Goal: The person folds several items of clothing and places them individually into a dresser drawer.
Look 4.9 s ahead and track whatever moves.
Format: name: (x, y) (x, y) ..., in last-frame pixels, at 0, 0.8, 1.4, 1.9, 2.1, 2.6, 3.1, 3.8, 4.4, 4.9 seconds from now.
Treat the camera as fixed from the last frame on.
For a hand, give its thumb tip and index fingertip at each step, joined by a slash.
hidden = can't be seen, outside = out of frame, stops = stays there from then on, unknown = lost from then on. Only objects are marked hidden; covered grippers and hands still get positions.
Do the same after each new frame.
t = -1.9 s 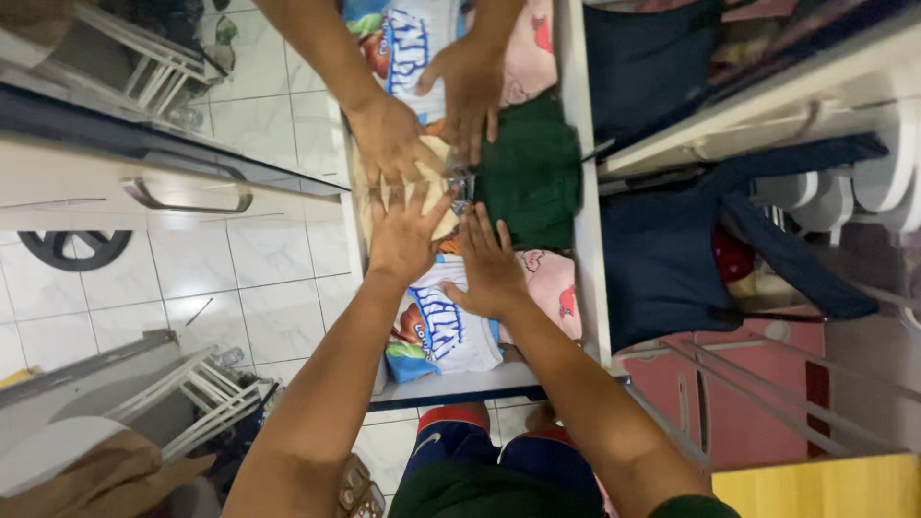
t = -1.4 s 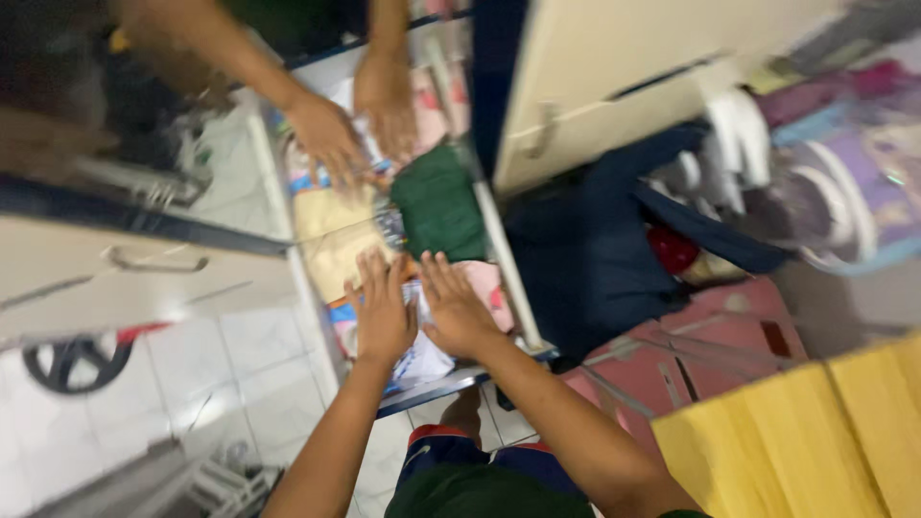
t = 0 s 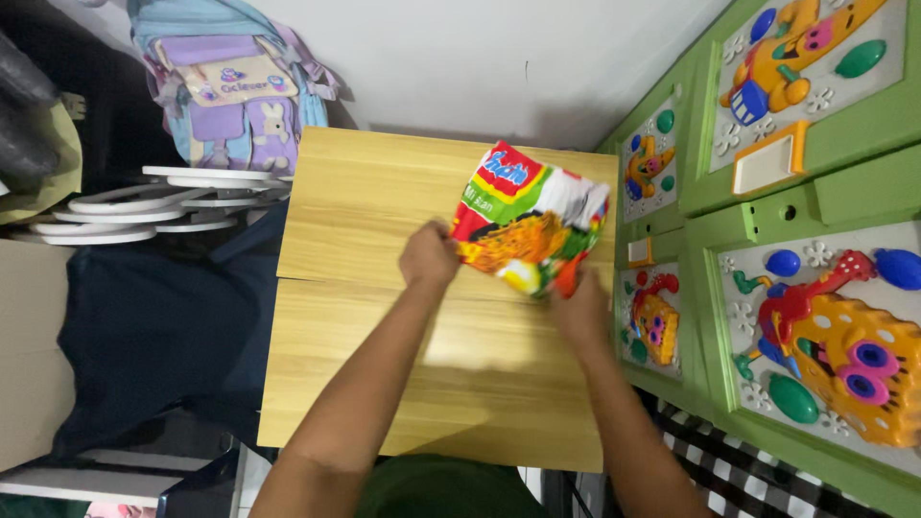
noodle-packet print shirt: (530, 219) (481, 272) (484, 285) (471, 279) (427, 281) (189, 469) outside outside outside outside
left hand: (451, 240)/(447, 236) (418, 264)/(411, 251) (470, 244)/(445, 223) (439, 245)/(430, 220) (371, 269)/(355, 246) outside outside outside outside outside
right hand: (549, 280)/(574, 260) (528, 288)/(540, 274) (538, 290)/(556, 278) (519, 268)/(514, 259) (477, 262)/(474, 247) (194, 477)/(182, 458) outside outside outside outside

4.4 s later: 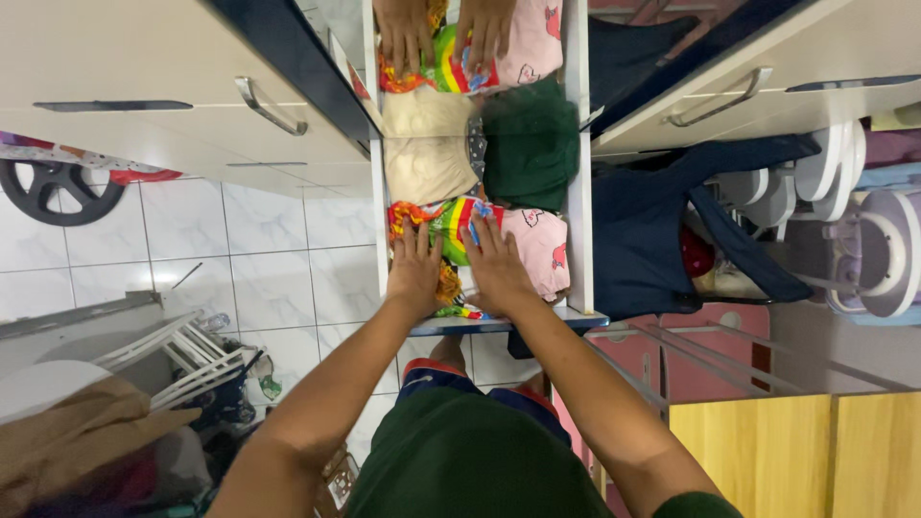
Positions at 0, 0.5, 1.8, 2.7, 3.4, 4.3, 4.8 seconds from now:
noodle-packet print shirt: (449, 245) (454, 250) (330, 187) (330, 187) (330, 187) hidden hidden
white drawer with navy front: (486, 237) (486, 237) (434, 245) (358, 195) (342, 192) (353, 203) (400, 55)
left hand: (445, 305)/(437, 233) (445, 302)/(448, 239) (395, 337)/(347, 257) (318, 217)/(318, 224) (313, 205)/(310, 207) (336, 204)/(326, 195) (383, 219)/(349, 198)
right hand: (467, 301)/(464, 231) (481, 304)/(459, 231) (521, 311)/(547, 246) (460, 213)/(462, 222) (450, 202)/(487, 191) (462, 191)/(519, 181) (448, 233)/(481, 207)

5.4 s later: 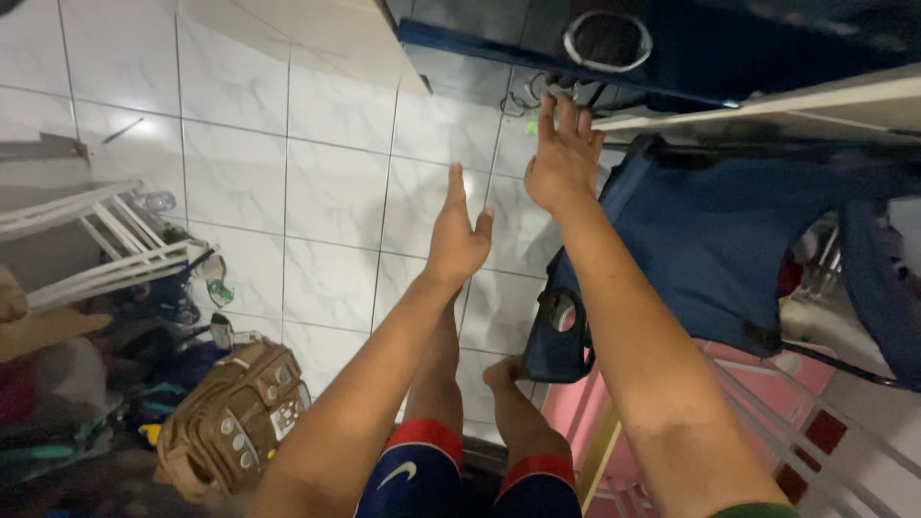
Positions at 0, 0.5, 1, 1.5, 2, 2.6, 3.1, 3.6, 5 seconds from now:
white drawer with navy front: (561, 89) (541, 117) (547, 121) (583, 99) (598, 129) (506, 302) stops
lilac cartoon-print garment: hidden (614, 99) (614, 99) (614, 99) (614, 99) (615, 169) (643, 263) (671, 260) hidden
yellow garment with pink print: hidden (494, 20) (494, 20) (494, 20) (494, 20) (494, 20) (494, 20) (499, 180) (641, 222)
small red garment: hidden (631, 176) (631, 176) (631, 176) (631, 176) (631, 176) (631, 176) (631, 176) (778, 431)
left hand: (489, 207)/(453, 160) (493, 184)/(480, 142) (513, 167)/(479, 86) (469, 105)/(406, 44) (438, 146)/(421, 124) (493, 207)/(472, 155) (522, 256)/(517, 191) (496, 202)/(496, 181) (642, 318)/(629, 297)
right hand: (537, 163)/(548, 97) (509, 230)/(516, 176) (504, 247)/(516, 197) (637, 150)/(703, 127) (628, 220)/(666, 203) (609, 210)/(666, 168) (706, 318)/(707, 285) (678, 294)/(684, 287) (669, 297)/(687, 277)

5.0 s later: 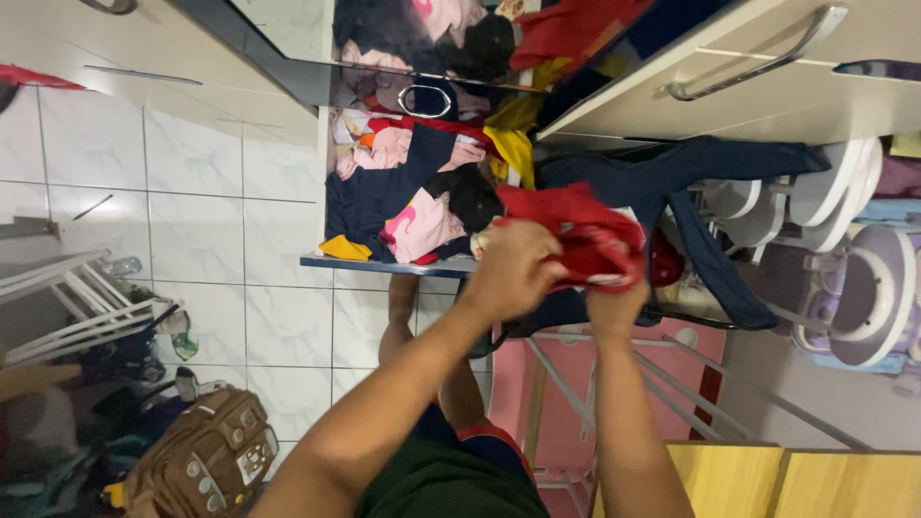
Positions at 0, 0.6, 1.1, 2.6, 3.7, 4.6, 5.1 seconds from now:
small red garment: (576, 237) (606, 230) (564, 214) stops
small pink printed garment: (422, 226) (444, 193) (543, 206) (578, 183) stops
navy garment: (377, 199) (377, 199) (393, 224) (537, 243) (594, 199) (608, 215) hidden
black garment: (468, 194) (468, 194) (468, 194) (468, 194) (468, 194) (476, 199) (569, 204)
plain light pink garment: (386, 148) (386, 148) (386, 148) (470, 157) (357, 160) (392, 209) (376, 202)
left hand: (562, 271)/(552, 254) (431, 196)/(425, 192) (524, 235)/(510, 214) (455, 192)/(433, 168) (311, 178)/(306, 166) (348, 209)/(352, 201) (338, 208)/(342, 207)
right hand: (596, 267)/(608, 248) (631, 245)/(635, 237) (518, 231)/(513, 223) (587, 223)/(577, 227) (554, 216)/(583, 194) (479, 239)/(487, 225) (629, 224)/(638, 224)

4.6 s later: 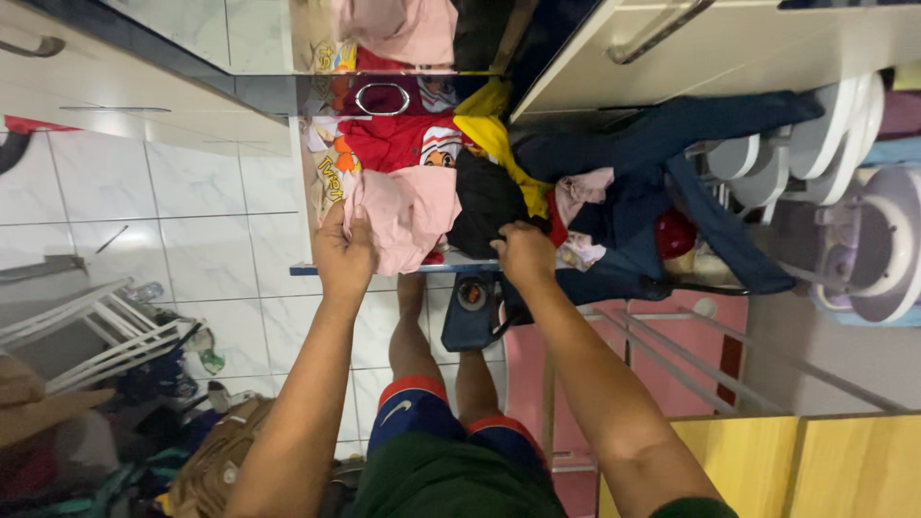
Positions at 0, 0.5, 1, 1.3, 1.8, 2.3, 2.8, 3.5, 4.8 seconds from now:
black garment: (489, 204) (582, 214) (666, 228) (632, 224) (577, 219) (577, 219) hidden hidden hidden
plain light pink garment: (403, 213) (387, 206) (406, 196) (617, 201) (678, 236) (634, 218) (634, 218) hidden hidden
red shirt with cartoon girl: (400, 144) (400, 144) (400, 144) (400, 144) (430, 154) (434, 147) (604, 263) (668, 225) (668, 225)
cream shirt with orange print: (327, 173) (327, 173) (327, 173) (327, 173) (327, 173) (327, 173) (327, 173) (407, 165) (688, 282)
pink garment with black print: hidden hidden hidden hidden hidden hidden (479, 174) (479, 174) (500, 192)
left hand: (360, 212)/(364, 204) (349, 211)/(354, 210) (408, 204)/(411, 178) (637, 275)/(651, 245) (445, 201)/(426, 182) (439, 189)/(427, 197) (604, 289)/(601, 278) (440, 230)/(371, 174) (483, 215)/(439, 179)
right hand: (491, 244)/(500, 230) (646, 236)/(656, 236) (744, 226)/(742, 224) (612, 269)/(637, 240) (725, 256)/(712, 261) (658, 253)/(666, 243) (643, 249)/(649, 245) (582, 275)/(611, 246) (684, 279)/(706, 260)

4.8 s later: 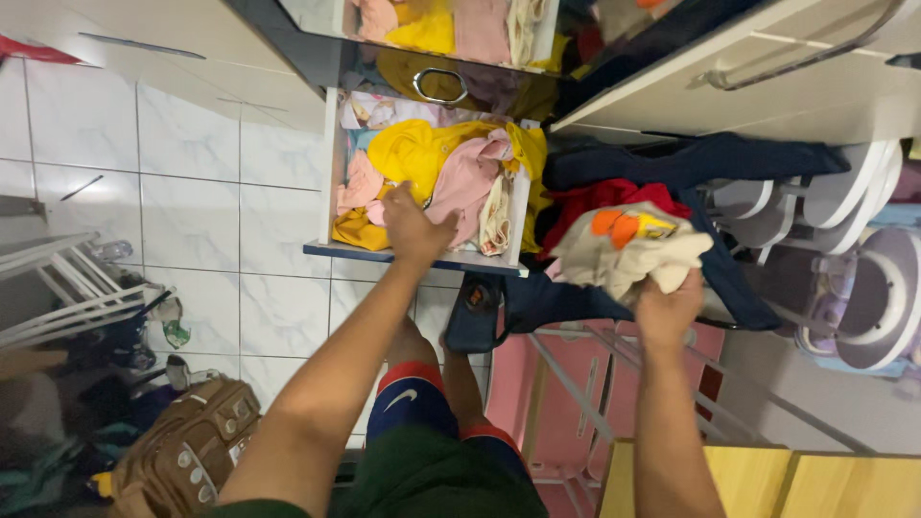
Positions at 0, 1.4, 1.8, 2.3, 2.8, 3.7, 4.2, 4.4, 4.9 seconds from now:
cream shirt with orange print: (627, 250) (518, 201) (518, 201) (518, 201) hidden hidden hidden hidden hidden
pink garment with black print: (468, 184) (569, 226) (558, 244) (558, 244) (558, 244) (558, 244) (558, 244) (558, 244) hidden
bunch of yellow and lilac clothes: (410, 158) (419, 196) (457, 206) (421, 216) (588, 255) (620, 218) stops
peach printed garment: (360, 181) (360, 181) (360, 181) (360, 181) (360, 181) (387, 198) (529, 253) (536, 255) (528, 281)
light blue cartoon shirt: hidden (422, 173) (422, 173) (422, 173) (422, 173) (422, 173) (422, 173) (422, 173) (486, 218)
left hand: (456, 210)/(412, 176) (382, 230)/(372, 188) (449, 266)/(471, 228) (498, 280)/(503, 247) (420, 231)/(382, 193) (379, 219)/(352, 166) (498, 278)/(499, 252) (487, 222)/(478, 189) (462, 288)/(465, 263)
right hand: (649, 263)/(668, 244) (574, 268)/(618, 216) (487, 299)/(557, 222) (478, 197)/(523, 153) (530, 252)/(572, 203) (561, 278)/(586, 249) (506, 292)/(545, 230) (520, 270)/(522, 246) (498, 294)/(522, 250)

